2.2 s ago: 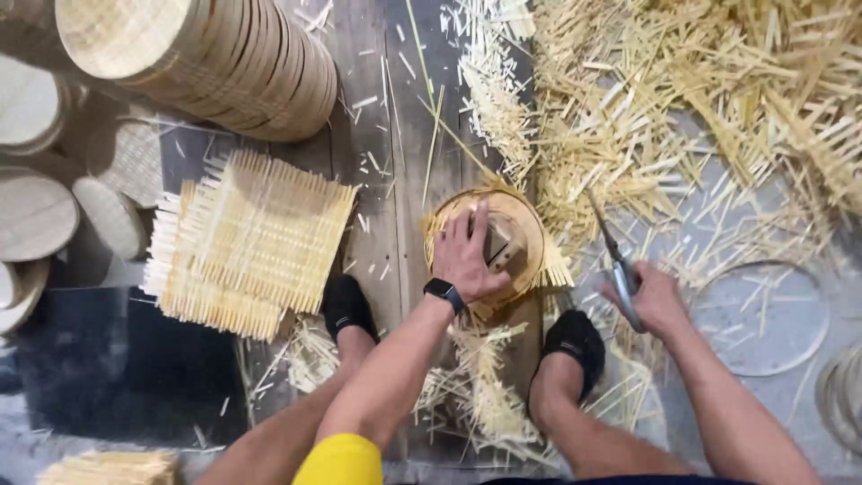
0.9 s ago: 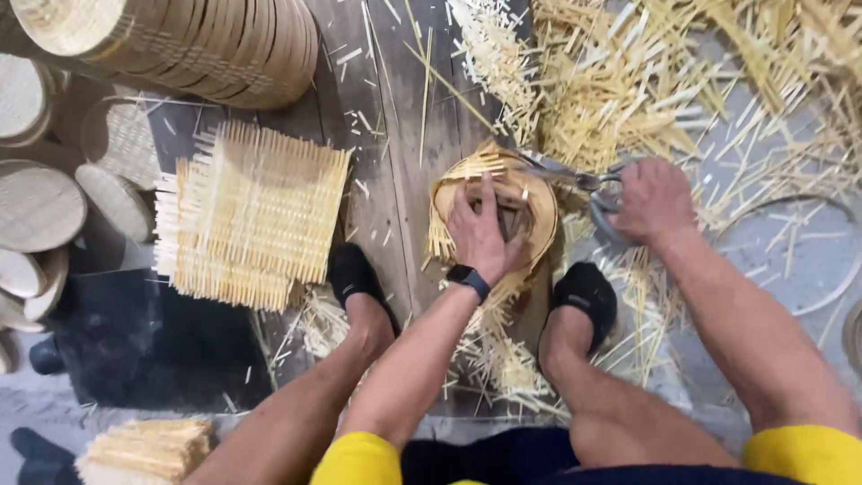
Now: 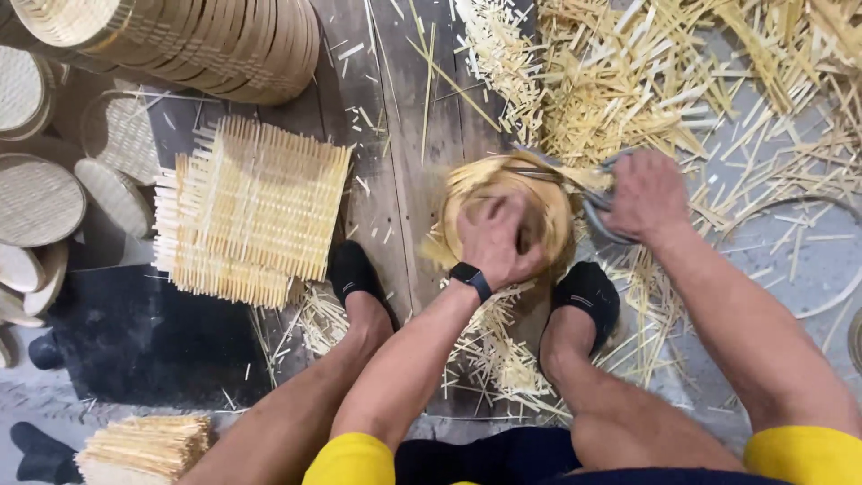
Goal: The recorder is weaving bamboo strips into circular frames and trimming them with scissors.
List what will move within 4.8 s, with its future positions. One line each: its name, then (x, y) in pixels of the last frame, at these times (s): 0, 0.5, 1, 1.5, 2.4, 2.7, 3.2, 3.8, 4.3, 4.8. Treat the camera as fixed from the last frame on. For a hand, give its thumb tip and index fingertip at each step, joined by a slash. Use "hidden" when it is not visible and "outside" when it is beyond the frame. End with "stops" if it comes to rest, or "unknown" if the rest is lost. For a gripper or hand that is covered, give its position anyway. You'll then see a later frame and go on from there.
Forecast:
large metal scissors: (576, 183) (576, 173) (590, 186) (588, 178) (566, 182) (603, 170) (683, 143) (696, 165) stops
round wooden mold with handle: (512, 220) (507, 216) (502, 221) (502, 215) (510, 227) (501, 225) (503, 230) (513, 243) (509, 241) (517, 223)
round woven bamboo tray: (506, 220) (503, 216) (499, 222) (501, 216) (508, 227) (500, 225) (502, 230) (512, 243) (509, 241) (517, 224)
left hand: (540, 238)/(510, 189) (516, 267)/(532, 214) (514, 260)/(507, 184) (511, 254)/(514, 188) (525, 274)/(539, 210) (508, 279)/(534, 220) (497, 187)/(488, 163) (506, 176)/(494, 167) (458, 225)/(448, 222) (474, 256)/(481, 253)
right hand: (590, 200)/(625, 169) (608, 187)/(626, 176) (624, 204)/(639, 192) (610, 195)/(642, 179) (597, 202)/(621, 174) (613, 198)/(651, 185) (660, 193)/(717, 173) (561, 218)/(567, 222) (563, 249)/(561, 253) (561, 252)/(556, 259)

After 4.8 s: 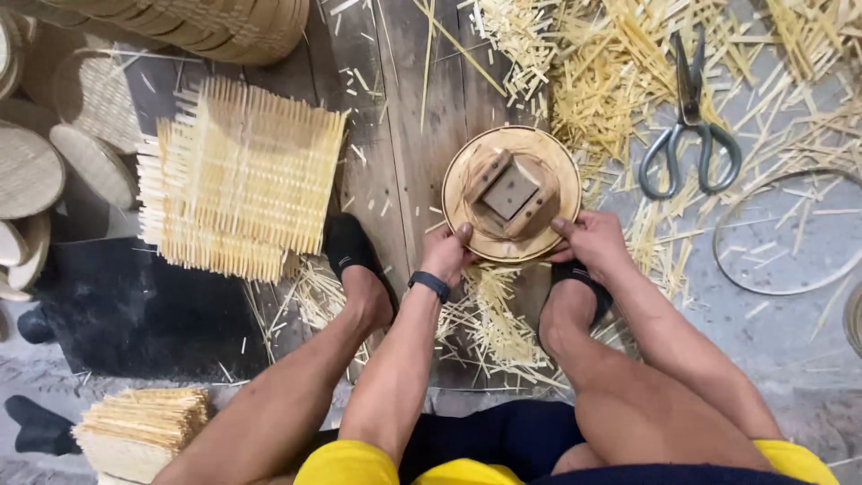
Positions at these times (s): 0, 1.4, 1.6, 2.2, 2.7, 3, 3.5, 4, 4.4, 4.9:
round wooden mold with handle: (512, 193) (538, 175) (578, 188) (606, 219) (501, 197) (496, 193) hidden hidden hidden hidden
round woven bamboo tray: (512, 194) (518, 158) (467, 164) outside hidden hidden hidden hidden hidden hidden
woven bamboo mat: (264, 167) (264, 167) (264, 167) (264, 167) (264, 167) (261, 185) (480, 197) (493, 168) stops
thin bamboo hoop: (789, 232) (789, 232) (789, 232) (789, 232) (789, 232) (789, 232) (789, 232) (789, 232) (830, 242) (561, 318)
left hand: (467, 228)/(473, 225) (482, 158)/(487, 148) (395, 165)/(405, 158) (483, 116)/(488, 110) (391, 190)/(364, 171) (336, 208)/(316, 189) (482, 268)/(488, 254) (429, 184)/(423, 187) (406, 164)/(373, 147) (457, 117)/(491, 119)
right hand: (556, 224)/(550, 230) (555, 185)/(535, 179) (624, 193)/(585, 173) (658, 228)/(622, 199) (563, 217)/(554, 206) (569, 212)/(557, 209) (593, 167)/(574, 172) (568, 186)/(595, 163) (737, 261)/(748, 263) (585, 277)/(602, 245)

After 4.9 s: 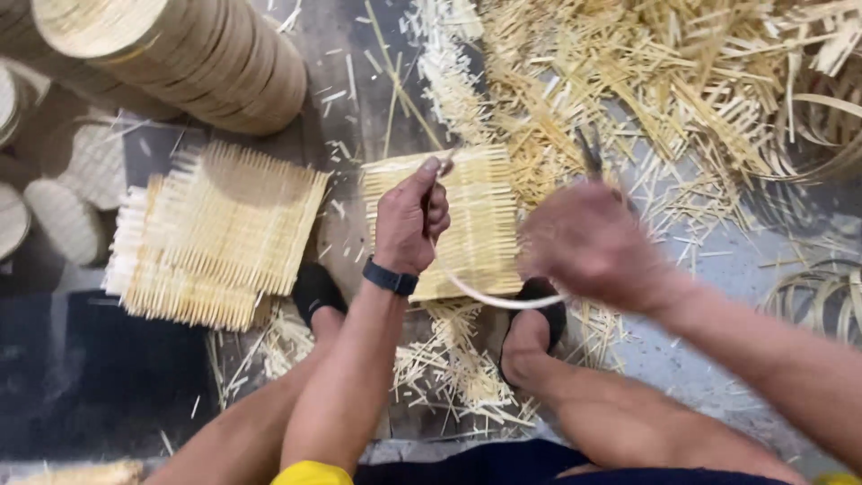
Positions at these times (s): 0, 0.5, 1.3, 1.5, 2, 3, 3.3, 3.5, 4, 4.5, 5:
thin bamboo hoop: (519, 232) (434, 271) (330, 331) (359, 345) (342, 240) (417, 234) (429, 244) (430, 244) (425, 241) (407, 235) (405, 218)
left hand: (427, 158)/(449, 164) (389, 186)/(384, 216) (369, 184)/(436, 239) (373, 188)/(411, 251) (332, 203)/(357, 205) (386, 235)/(378, 230) (391, 236)/(381, 228) (393, 238)/(385, 232) (391, 240)/(383, 236) (421, 193)/(411, 175) (417, 174)/(418, 173)
right hand: (527, 250)/(535, 224) (552, 129)/(579, 173) (413, 265)/(400, 235) (418, 252)/(411, 243) (525, 164)/(500, 182) (496, 202)/(499, 189) (502, 205)/(505, 198) (502, 207)/(506, 198) (502, 211)/(506, 203) (412, 299)/(409, 249) (432, 253)/(423, 221)

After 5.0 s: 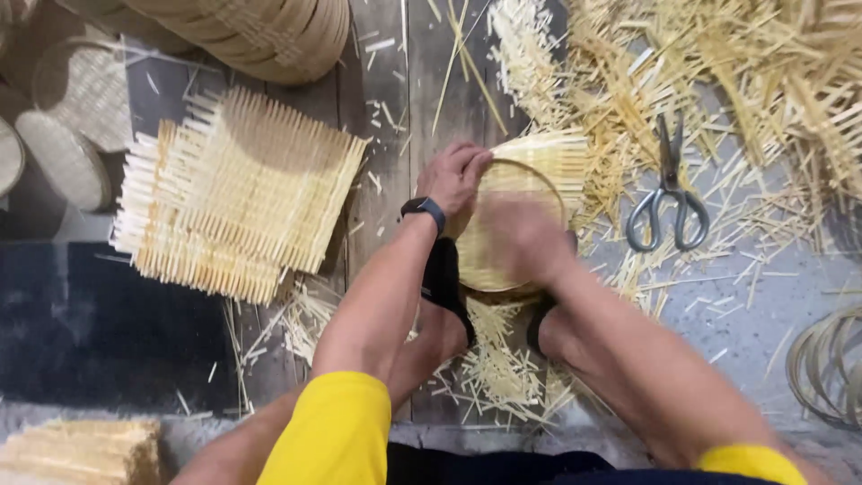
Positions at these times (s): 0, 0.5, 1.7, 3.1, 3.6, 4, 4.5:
large metal scissors: (668, 186) (668, 186) (647, 222) (569, 208) (568, 201) (569, 204) (577, 208)
round wooden mold with handle: hidden hidden (495, 215) (511, 241) (511, 231) (513, 233) (501, 238)
woven bamboo mat: (512, 216) (497, 229) (500, 218) (511, 240) (510, 229) (514, 231) (505, 237)
left hand: (487, 154)/(486, 152) (480, 148)/(469, 159) (516, 232)/(474, 163) (500, 276)/(530, 207) (501, 254)/(506, 187) (486, 262)/(529, 203) (515, 269)/(523, 218)
right hand: (489, 245)/(484, 208) (517, 156)/(522, 173) (628, 257)/(630, 249) (579, 229)/(606, 214) (576, 228)/(602, 216) (583, 224)/(602, 217) (588, 232)/(610, 235)

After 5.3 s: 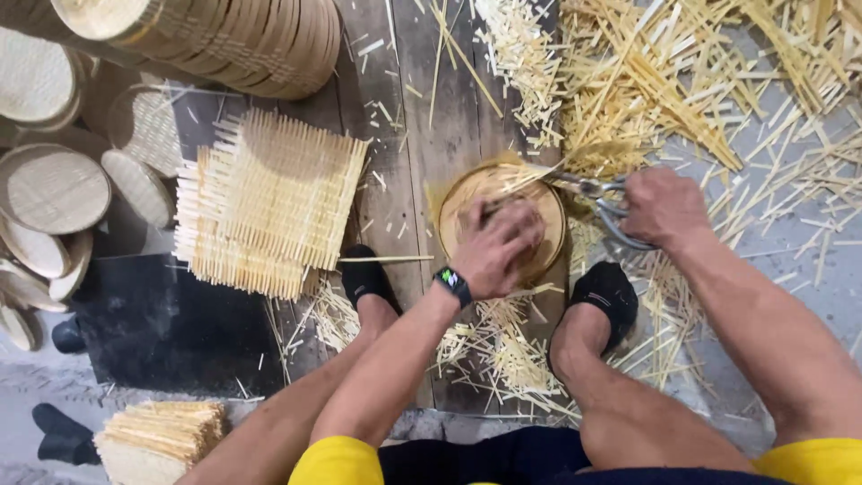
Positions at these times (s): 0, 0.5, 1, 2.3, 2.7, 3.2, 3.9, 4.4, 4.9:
large metal scissors: (587, 187) (599, 185) (581, 181) (667, 156) (686, 152) stops
round wooden mold with handle: (504, 224) (505, 218) (512, 222) (505, 231) (517, 245) (518, 238) (531, 225) (556, 213) (586, 216)
woven bamboo mat: (501, 224) (503, 218) (511, 222) (505, 231) (517, 243) (518, 238) (531, 225) (539, 207) (510, 202)
left hand: (524, 269)/(539, 221) (530, 242)/(499, 180) (510, 257)/(530, 196) (517, 219)/(516, 192) (526, 182)/(521, 177) (472, 198)/(465, 198) (497, 262)/(499, 259) (514, 235)/(507, 213) (447, 198)/(461, 198)
right hand: (623, 213)/(637, 200) (627, 203)/(643, 185) (594, 204)/(630, 172) (646, 190)/(711, 168) (567, 219)/(574, 220) (572, 247)/(570, 248) (575, 251)/(574, 255) (555, 243)/(581, 197) (605, 231)/(600, 210)

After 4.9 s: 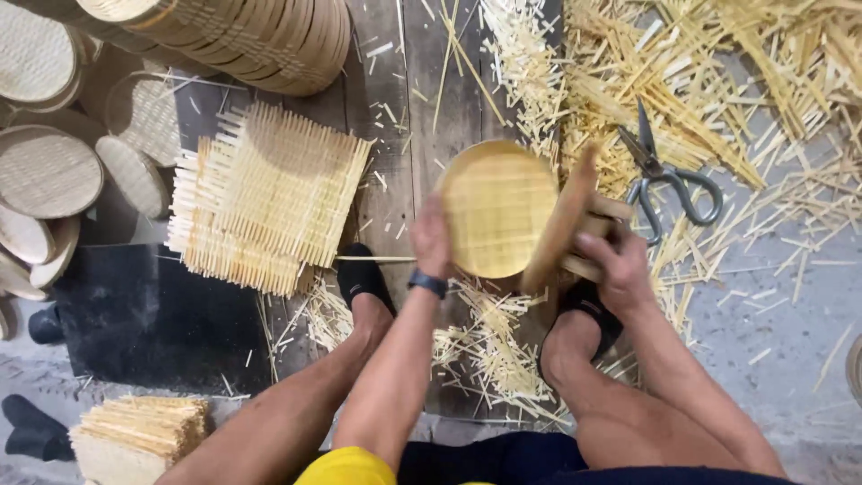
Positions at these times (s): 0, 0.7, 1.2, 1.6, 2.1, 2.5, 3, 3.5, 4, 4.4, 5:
round wooden mold with handle: (568, 224) (560, 247) (504, 218) (496, 208) hidden hidden hidden hidden hidden hidden hidden
woven bamboo mat: (296, 186) (296, 186) (297, 190) (307, 180) (492, 205) (502, 195) stops
thin bamboo hoop: hidden hidden hidden hidden hidden hidden outside outside outside (606, 284) (527, 291)
left hand: (435, 201)/(448, 203) (524, 228)/(537, 248) (367, 217)/(321, 187) (371, 201)/(373, 195) (438, 210)/(402, 191) (435, 209)/(429, 212) (388, 194)/(375, 187) (394, 174)/(363, 159) (559, 196)/(547, 161) (559, 189)/(580, 192) (486, 175)/(483, 231)
right hand: (586, 238)/(581, 219) (607, 257)/(581, 246) (548, 255)/(539, 248) (582, 220)/(579, 211) (553, 218)/(560, 207) (643, 200)/(658, 190) outside (839, 306)/(845, 317) outside (593, 252)/(608, 194) (510, 215)/(511, 194)

